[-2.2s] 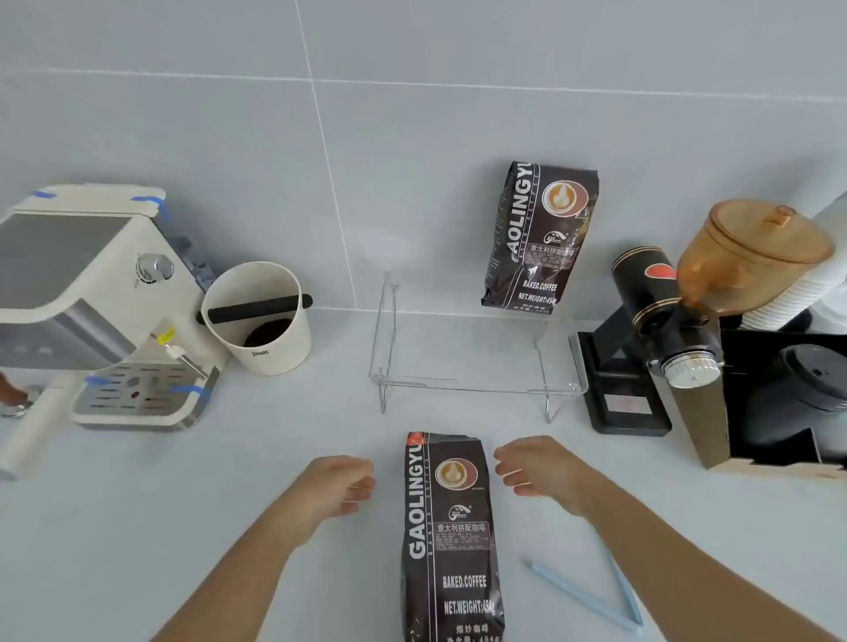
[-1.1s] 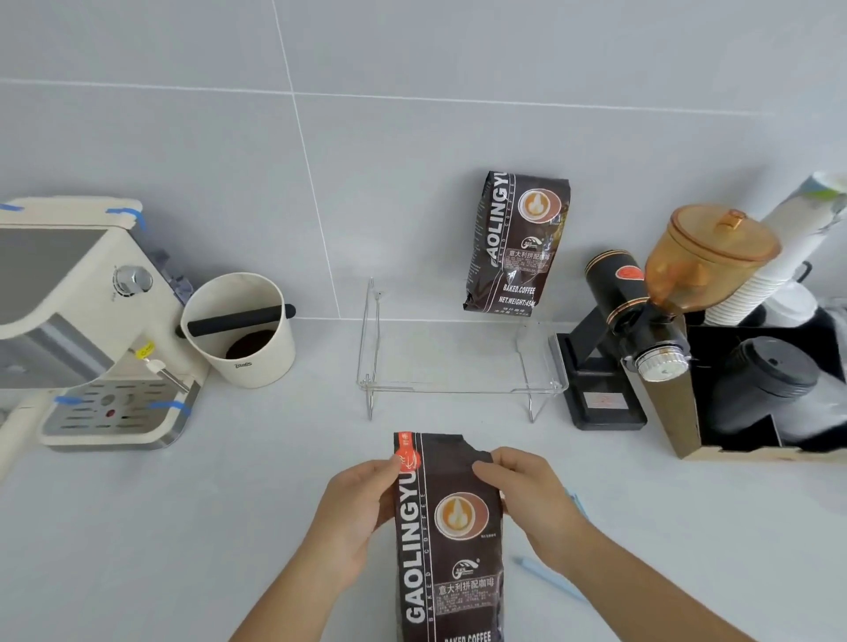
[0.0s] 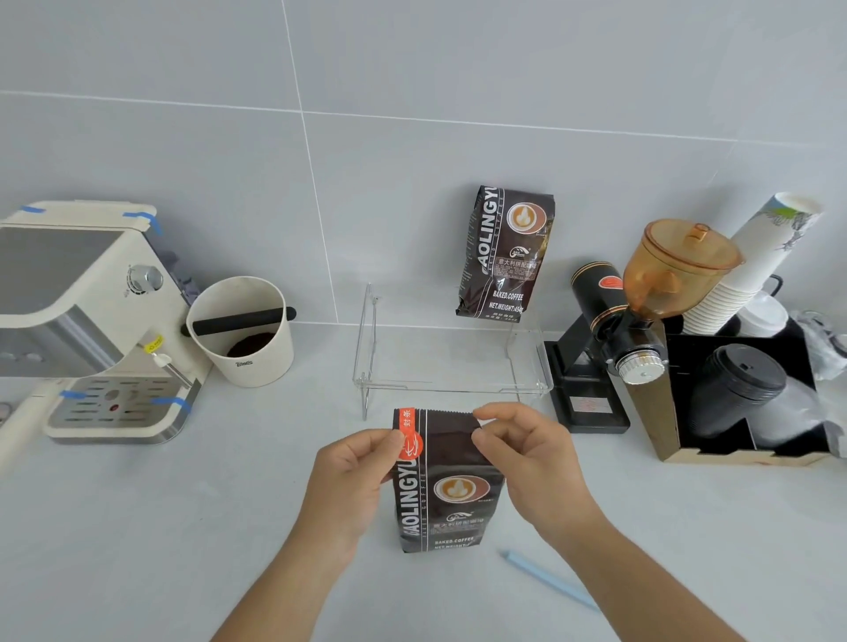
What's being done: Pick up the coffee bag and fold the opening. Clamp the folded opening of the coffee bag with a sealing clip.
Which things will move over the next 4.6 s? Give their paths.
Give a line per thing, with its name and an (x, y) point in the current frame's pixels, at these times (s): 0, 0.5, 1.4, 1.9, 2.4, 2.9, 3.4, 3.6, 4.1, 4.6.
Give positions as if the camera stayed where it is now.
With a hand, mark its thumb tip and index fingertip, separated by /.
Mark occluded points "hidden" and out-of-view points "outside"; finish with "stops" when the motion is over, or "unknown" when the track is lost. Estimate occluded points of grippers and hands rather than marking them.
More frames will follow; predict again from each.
dark brown coffee bag: (447, 484) (445, 504) (445, 515) (445, 510) (450, 503) (451, 503) (450, 503) (448, 501) stops
light blue sealing clip: (556, 581) (556, 581) (556, 581) (556, 581) (556, 581) (563, 556) (577, 500) (586, 473) (468, 455) (442, 461)
left hand: (401, 435)/(416, 446) (410, 464)/(421, 456) (418, 478)/(429, 463) (408, 469)/(418, 466) (411, 466)/(422, 464) (410, 464)/(423, 462) (408, 465)/(421, 460) (407, 462)/(421, 457) (405, 470)/(422, 456) (405, 460)/(415, 461)
right hand: (474, 436)/(469, 417) (467, 458)/(455, 458) (456, 466)/(450, 464) (479, 469)/(467, 461) (592, 534)/(584, 528) (607, 584)/(607, 597) (614, 517)/(613, 523) (624, 492)/(626, 495) (507, 452)/(513, 457) (500, 464)/(489, 459)

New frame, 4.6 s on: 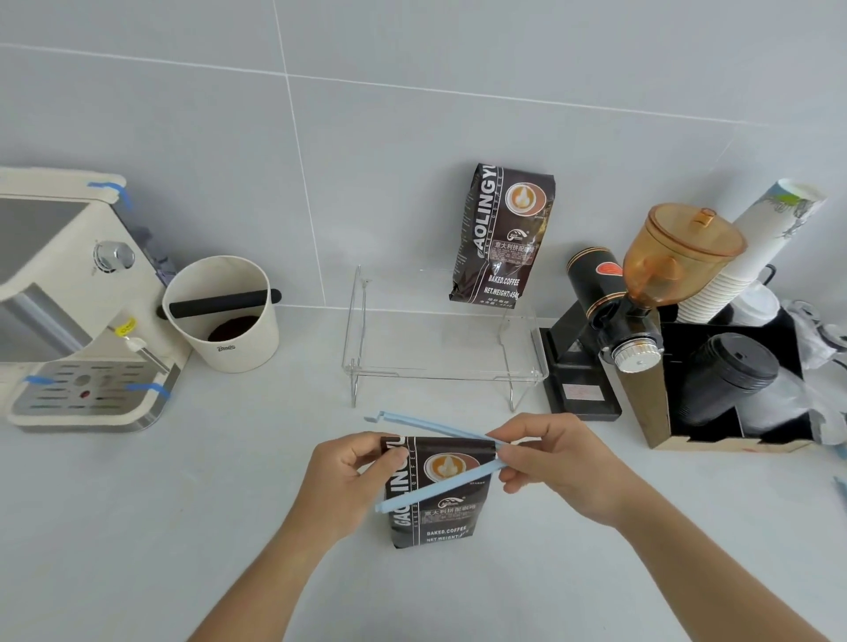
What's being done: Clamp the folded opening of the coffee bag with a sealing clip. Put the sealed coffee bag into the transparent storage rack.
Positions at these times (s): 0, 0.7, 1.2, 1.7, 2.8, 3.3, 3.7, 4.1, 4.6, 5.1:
dark brown coffee bag: (437, 491) (435, 490) (432, 496) (430, 501) (432, 502) (432, 484) (430, 481) (434, 457) (435, 310) (426, 207)
light blue sealing clip: (441, 457) (435, 442) (430, 460) (426, 469) (423, 472) (429, 436) (426, 427) (429, 401) (434, 214) (421, 89)
left hand: (397, 451)/(408, 452) (386, 475)/(373, 420) (383, 463)/(387, 420) (381, 465)/(356, 451) (383, 458)/(357, 463) (393, 483)/(394, 435) (405, 509)/(393, 459) (402, 483)/(393, 437) (395, 347)/(383, 290) (386, 229)/(388, 175)
right hand: (496, 455)/(485, 450) (487, 465)/(481, 447) (482, 471)/(472, 453) (480, 474)/(469, 458) (477, 470)/(477, 461) (473, 486)/(463, 457) (469, 493)/(457, 464) (475, 467)/(461, 444) (484, 325)/(471, 302) (461, 223)/(446, 214)

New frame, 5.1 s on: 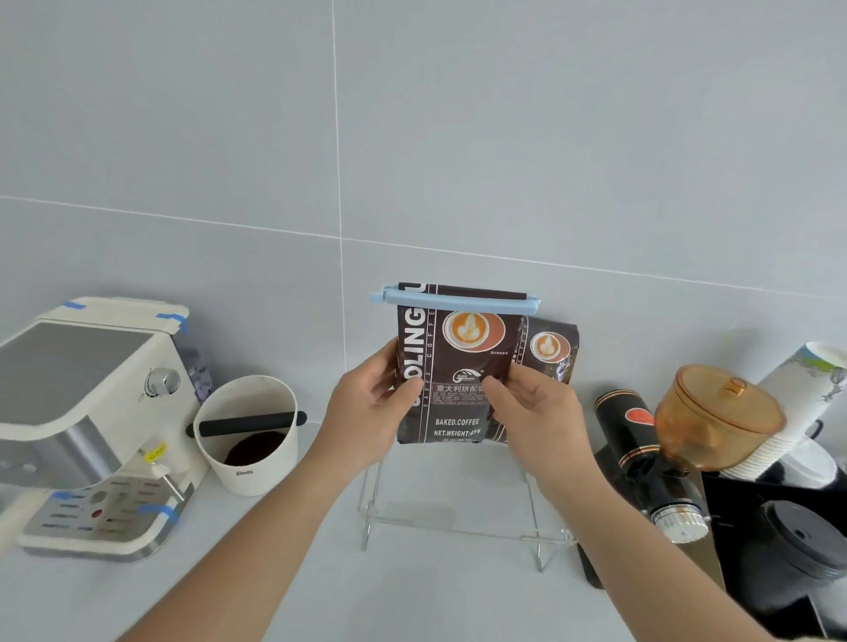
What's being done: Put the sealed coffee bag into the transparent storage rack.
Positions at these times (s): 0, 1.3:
dark brown coffee bag: (455, 365) (434, 360)
light blue sealing clip: (458, 302) (438, 303)
right hand: (487, 381)/(474, 373) (455, 366)/(446, 347)

